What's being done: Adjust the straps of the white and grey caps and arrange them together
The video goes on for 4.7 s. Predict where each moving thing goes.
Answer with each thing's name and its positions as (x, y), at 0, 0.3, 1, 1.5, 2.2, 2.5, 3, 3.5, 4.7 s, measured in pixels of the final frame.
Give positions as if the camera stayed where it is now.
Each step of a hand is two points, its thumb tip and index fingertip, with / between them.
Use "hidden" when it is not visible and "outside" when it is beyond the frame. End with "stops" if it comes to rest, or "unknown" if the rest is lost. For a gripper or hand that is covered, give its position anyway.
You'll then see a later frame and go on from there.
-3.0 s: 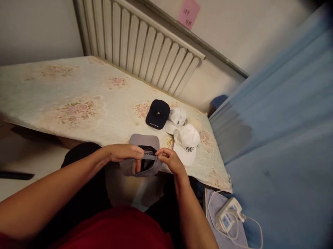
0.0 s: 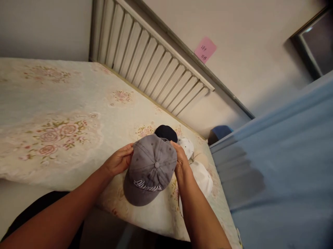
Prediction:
grey baseball cap: (150, 168) (144, 164) (137, 163) (129, 156) (134, 161) (134, 157) (136, 154) (137, 157) (138, 157)
left hand: (135, 150)/(140, 145) (132, 145)/(136, 140) (126, 158)/(134, 153) (120, 141)/(125, 138) (130, 149)/(137, 142) (130, 147)/(136, 143) (133, 146)/(139, 144) (126, 139)/(134, 138) (134, 162)/(141, 153)
right hand: (170, 141)/(169, 144) (163, 143)/(163, 145) (156, 137)/(156, 138) (152, 152)/(146, 153) (151, 165)/(150, 164) (147, 173)/(147, 170) (140, 178)/(148, 164) (148, 182)/(151, 167) (149, 182)/(154, 169)

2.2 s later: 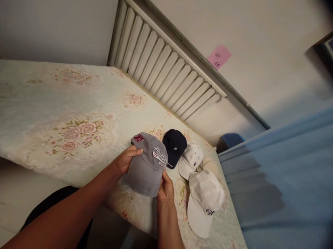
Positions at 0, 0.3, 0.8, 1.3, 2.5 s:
left hand: (144, 152)/(150, 144) (144, 149)/(149, 145) (147, 149)/(152, 147) (141, 142)/(148, 141) (148, 165)/(154, 156)
right hand: (162, 168)/(161, 167) (158, 177)/(157, 174) (151, 181)/(159, 167) (158, 186)/(161, 171) (160, 187)/(165, 173)

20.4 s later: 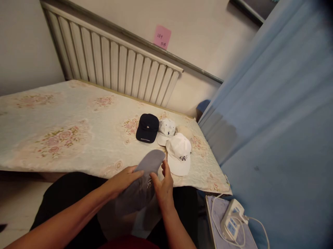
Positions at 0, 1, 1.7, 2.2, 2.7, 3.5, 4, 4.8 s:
grey baseball cap: (140, 185) (141, 184) (137, 185) (137, 182) (141, 190) (134, 206) (148, 184) (145, 181)
left hand: (147, 172)/(151, 173) (136, 180)/(145, 170) (126, 169)/(133, 159) (127, 164)/(133, 161) (140, 169)/(144, 158) (138, 186)/(137, 189) (138, 164)/(137, 167) (133, 166)/(134, 160)
right hand: (153, 173)/(164, 160) (155, 176)/(156, 161) (156, 184)/(152, 179) (156, 177)/(153, 178) (146, 176)/(150, 182) (154, 189)/(156, 191) unknown

